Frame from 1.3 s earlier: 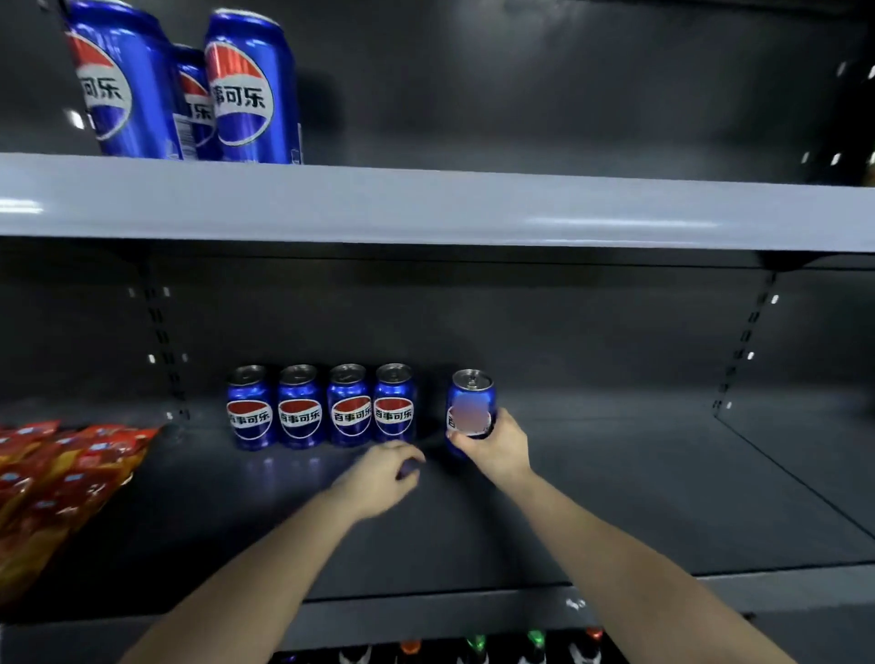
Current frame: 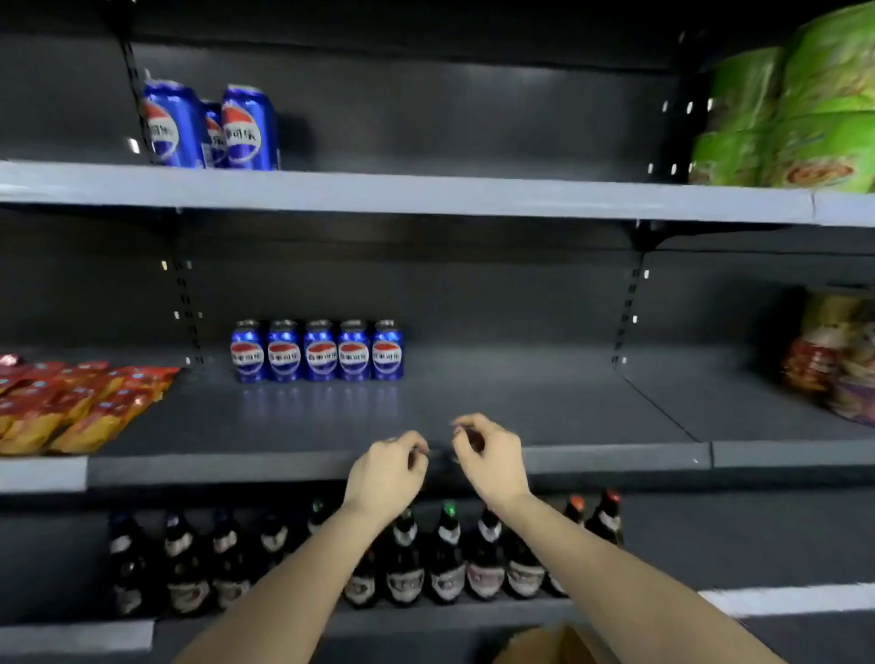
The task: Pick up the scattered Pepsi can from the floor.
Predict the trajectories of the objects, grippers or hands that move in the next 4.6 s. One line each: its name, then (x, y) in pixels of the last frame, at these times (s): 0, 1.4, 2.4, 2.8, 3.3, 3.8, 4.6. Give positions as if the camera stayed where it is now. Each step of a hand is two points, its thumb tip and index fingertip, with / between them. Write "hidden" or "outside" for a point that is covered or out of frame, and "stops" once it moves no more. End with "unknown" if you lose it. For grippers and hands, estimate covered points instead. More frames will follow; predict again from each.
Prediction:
blue Pepsi can: hidden outside (428, 661) (416, 448) (409, 338) (423, 351) (415, 344)
left hand: (419, 452)/(427, 446) outside outside/(442, 623) (374, 452)/(438, 412) (371, 325)/(391, 295) (383, 392)/(389, 382) (378, 396)/(383, 388)
right hand: (457, 434)/(451, 431) outside (493, 609)/(484, 613) (428, 501)/(407, 444) (391, 354)/(409, 334) (405, 364)/(428, 352) (409, 353)/(437, 328)

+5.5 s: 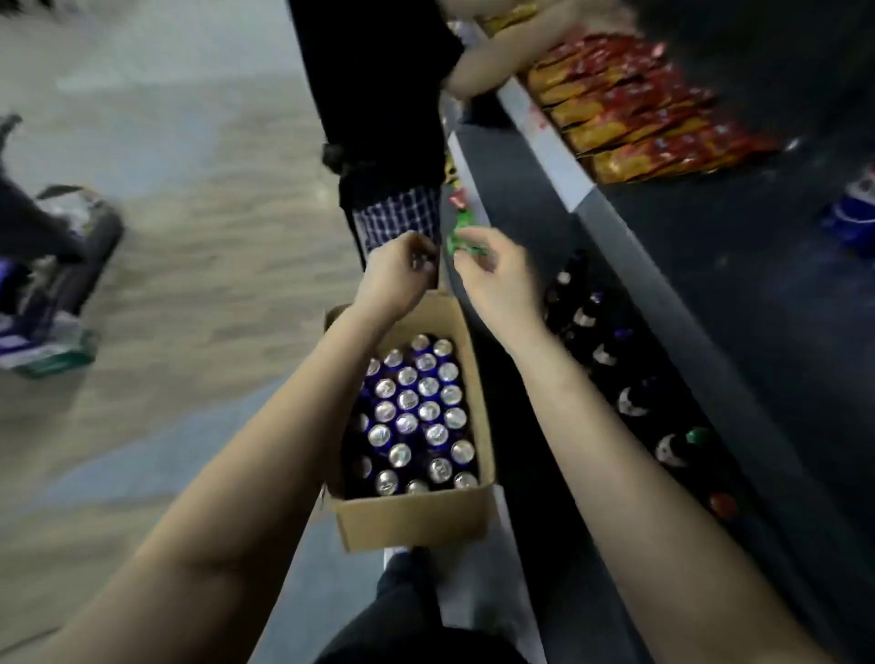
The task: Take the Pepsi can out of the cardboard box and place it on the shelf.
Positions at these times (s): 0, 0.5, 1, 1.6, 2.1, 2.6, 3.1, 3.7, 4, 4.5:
blue Pepsi can: (406, 423) (406, 423) (406, 423) (407, 423) (380, 366) (293, 198) (690, 212) hidden outside outside
left hand: (424, 264)/(432, 254) (340, 386)/(347, 378) (378, 418)/(378, 409) (411, 437)/(405, 413) (386, 377)/(375, 349) (312, 175)/(307, 160) (772, 67)/(697, 131) outside outside outside
right hand: (456, 254)/(450, 233) (387, 342)/(384, 338) (408, 404)/(407, 400) (427, 412)/(425, 405) (411, 367)/(412, 359) (297, 224)/(345, 181) (643, 213)/(775, 187) outside outside outside

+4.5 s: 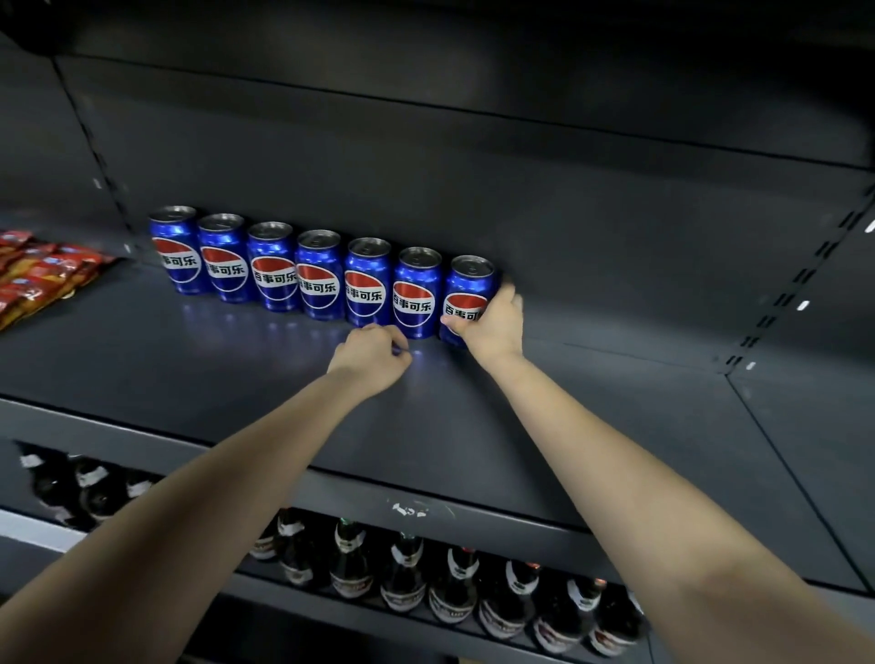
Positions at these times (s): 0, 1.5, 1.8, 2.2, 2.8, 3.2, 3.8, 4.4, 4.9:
blue Pepsi can: outside outside outside outside outside outside outside (343, 342) (514, 337)
left hand: (402, 351)/(407, 348) outside outside outside outside outside outside (365, 323)/(375, 260) (436, 386)/(441, 369)
right hand: (444, 318)/(498, 279) outside outside outside outside outside outside (307, 354)/(366, 311) (483, 351)/(526, 317)

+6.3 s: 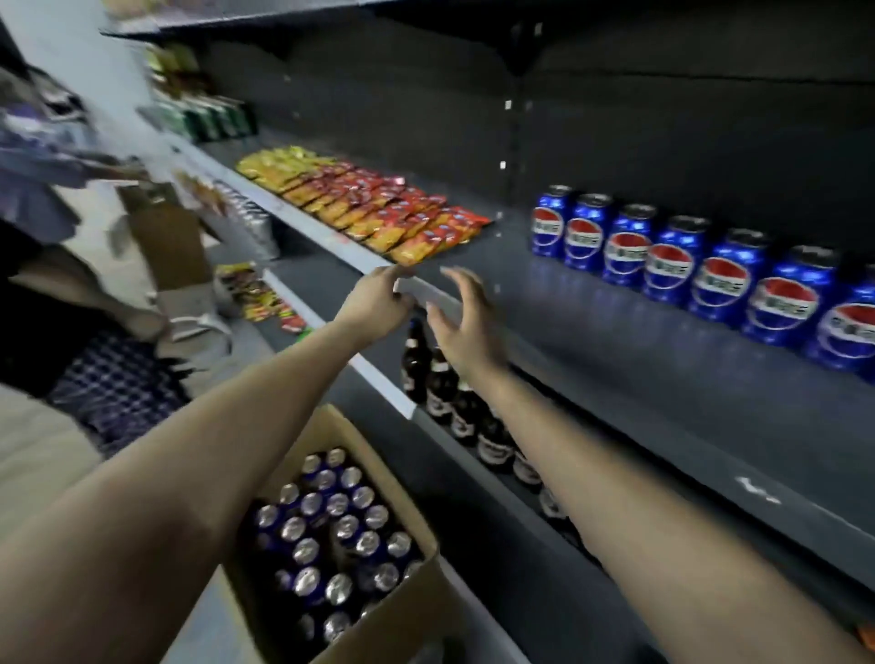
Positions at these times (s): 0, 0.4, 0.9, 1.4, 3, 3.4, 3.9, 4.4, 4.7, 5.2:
blue Pepsi can: (312, 505) (312, 505) (312, 505) (313, 504) (536, 240) (868, 323) outside outside outside outside
left hand: (409, 294)/(410, 273) (305, 351)/(304, 336) (297, 498)/(294, 483) (314, 521)/(304, 499) (486, 246)/(509, 205) (739, 343)/(750, 324) (772, 385)/(777, 363) (770, 386)/(781, 362) (770, 386)/(780, 364) (718, 356)/(716, 336)
right hand: (428, 304)/(443, 277) (322, 352)/(330, 331) (319, 497)/(328, 482) (328, 515)/(333, 501) (513, 255)/(536, 229) (822, 324)/outside outside outside outside (764, 285)/(792, 256)

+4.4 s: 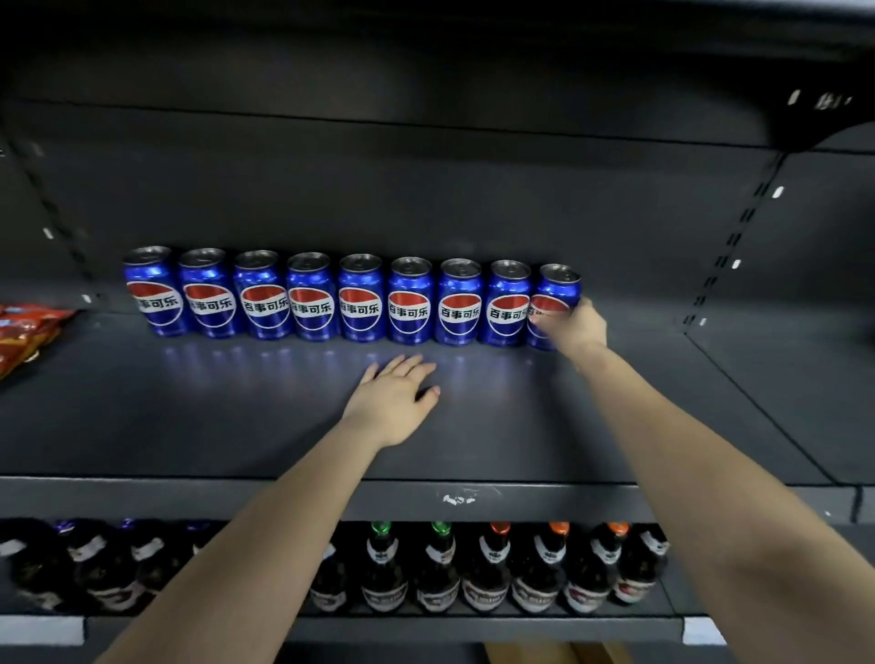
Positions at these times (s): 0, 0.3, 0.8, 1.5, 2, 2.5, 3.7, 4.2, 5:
blue Pepsi can: outside outside outside outside outside outside outside outside (127, 325)
left hand: (434, 384)/(433, 357) (434, 384)/(433, 358) (389, 380)/(382, 358) outside outside outside outside outside (147, 420)/(125, 378)
right hand: (532, 315)/(563, 303) (533, 314)/(566, 302) (387, 312)/(394, 278) outside outside outside outside outside/(16, 355) (108, 352)/(157, 321)

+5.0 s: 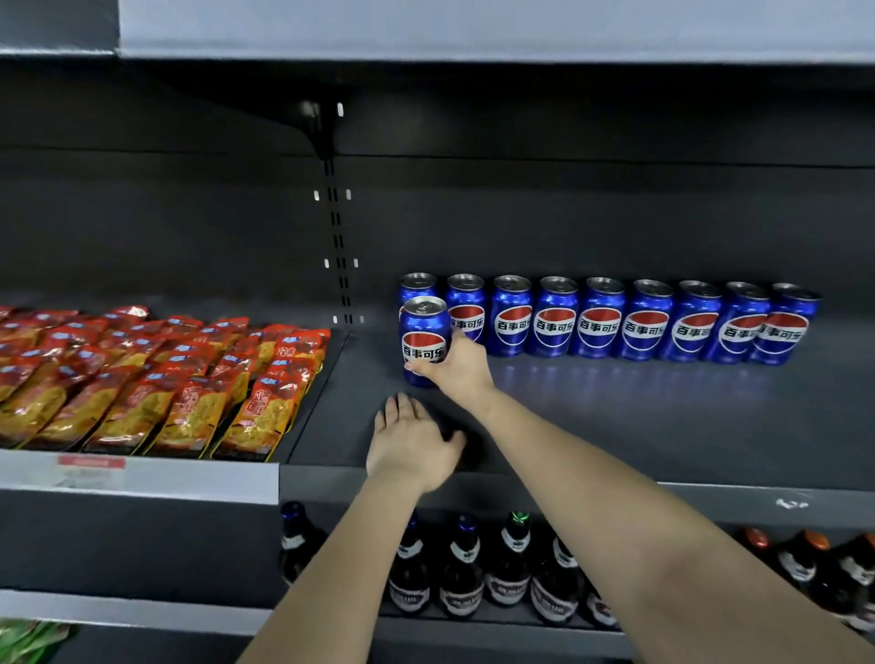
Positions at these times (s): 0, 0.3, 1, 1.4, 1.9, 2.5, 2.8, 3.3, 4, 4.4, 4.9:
blue Pepsi can: outside outside outside outside outside outside outside outside outside (318, 450) (521, 369)
left hand: (457, 425)/(414, 388) (461, 423)/(410, 388) (387, 440)/(366, 401) outside outside outside outside outside outside (347, 400)/(309, 363) (474, 404)/(417, 387)
right hand: (410, 365)/(434, 338) (399, 359)/(432, 338) (371, 437)/(351, 433) outside outside outside outside outside outside (305, 490)/(313, 434) (508, 385)/(525, 344)

